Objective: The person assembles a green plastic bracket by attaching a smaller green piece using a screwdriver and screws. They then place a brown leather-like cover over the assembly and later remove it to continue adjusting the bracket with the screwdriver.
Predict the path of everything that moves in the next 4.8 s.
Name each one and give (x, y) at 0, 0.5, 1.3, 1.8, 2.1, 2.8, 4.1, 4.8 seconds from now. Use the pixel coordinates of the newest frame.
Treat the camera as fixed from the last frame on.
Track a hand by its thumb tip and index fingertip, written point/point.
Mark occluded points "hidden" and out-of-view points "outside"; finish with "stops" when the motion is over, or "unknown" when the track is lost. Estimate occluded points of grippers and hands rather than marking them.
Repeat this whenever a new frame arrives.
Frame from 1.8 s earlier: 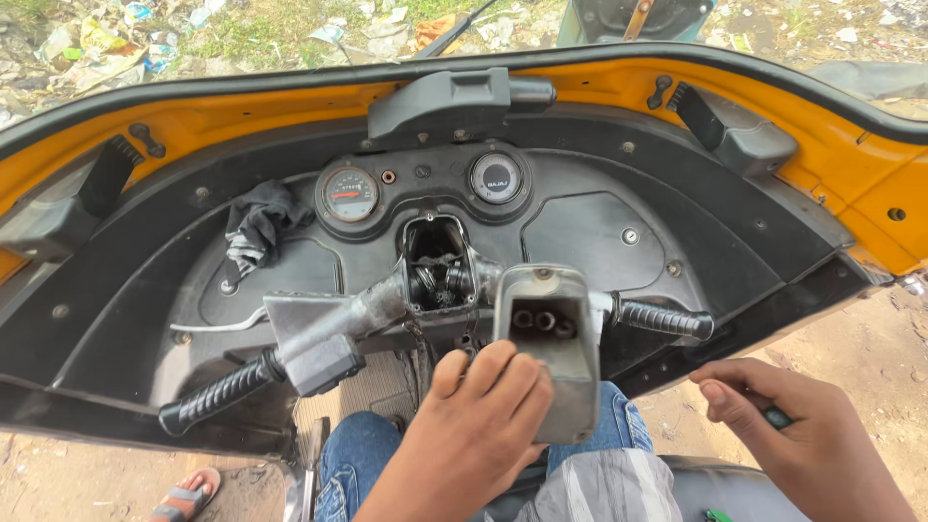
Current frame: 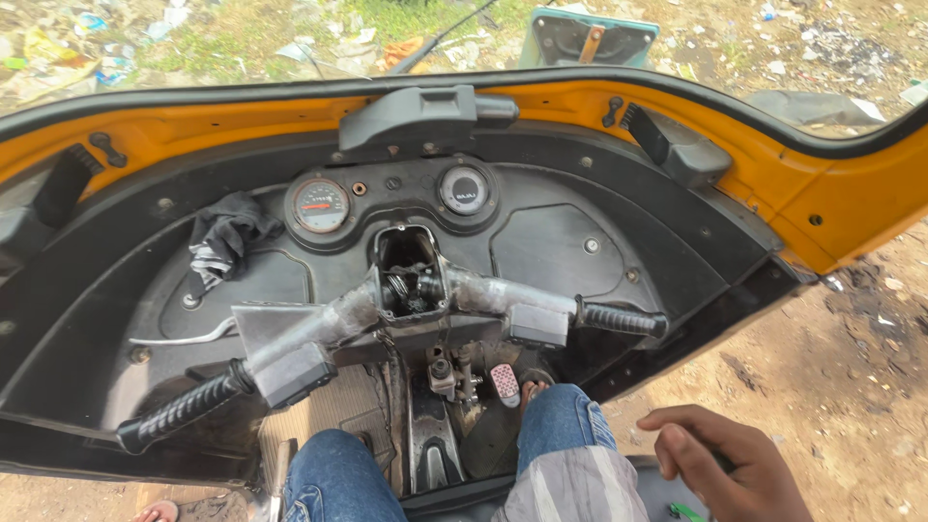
green-handled screwdriver: (718, 460) (446, 247) (324, 193) (378, 339) (430, 386) (459, 429) hidden hidden
left hand: (349, 517)/(326, 478) (434, 280)/(436, 268) (339, 201)/(342, 193) (388, 334)/(371, 325) (419, 396)/(408, 386) (444, 453)/(442, 443) (399, 316)/(404, 308) (392, 312)/(401, 297)
right hand: (675, 423)/(653, 411) (484, 173)/(446, 147) (440, 294)/(435, 262) (462, 172)/(446, 194) (548, 227)/(520, 249) (463, 322)/(441, 320) (456, 313)/(439, 313) (448, 300)/(430, 296)

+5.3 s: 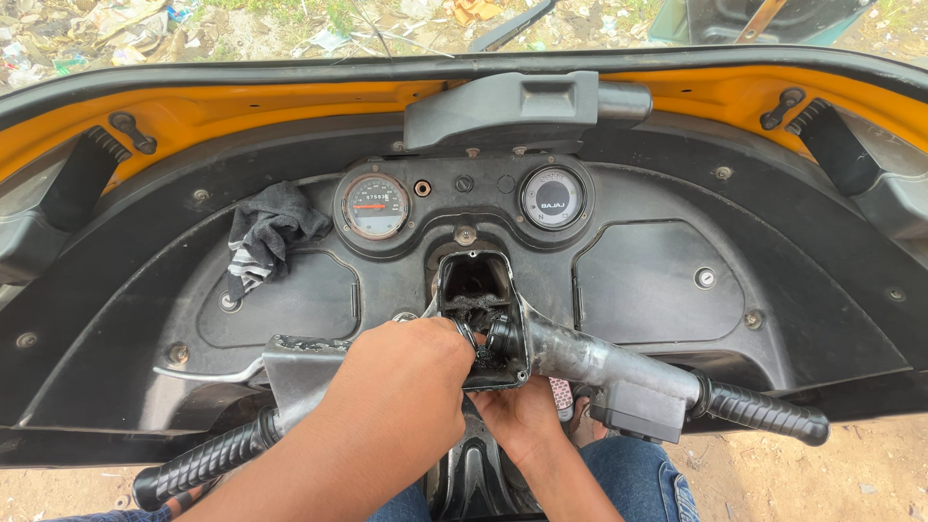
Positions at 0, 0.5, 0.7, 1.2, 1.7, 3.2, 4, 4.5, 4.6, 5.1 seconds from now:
left hand: (437, 397)/(455, 372) (449, 414)/(455, 399) (448, 416)/(455, 403) (447, 412)/(453, 401) (455, 429)/(463, 405) (475, 433)/(472, 402) (485, 407)/(477, 370) (474, 418)/(461, 397) (475, 414)/(463, 395) (496, 443)/(487, 420)
right hand: (505, 345)/(484, 337) (505, 346)/(485, 338) (513, 340)/(489, 332) stops

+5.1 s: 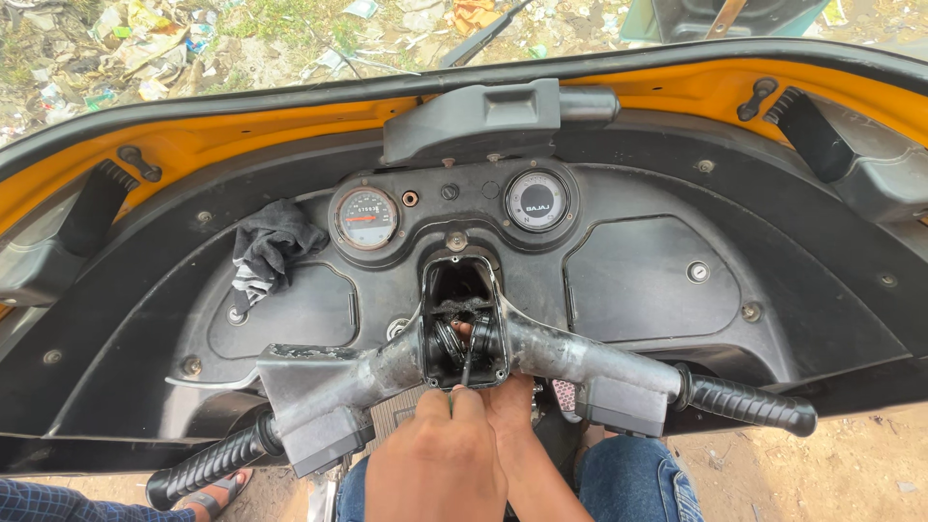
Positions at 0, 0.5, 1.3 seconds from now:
green-handled screwdriver: (465, 373) (467, 373) (464, 406)
left hand: (473, 435)/(465, 414) (484, 422)/(475, 404) (465, 446)/(452, 431)

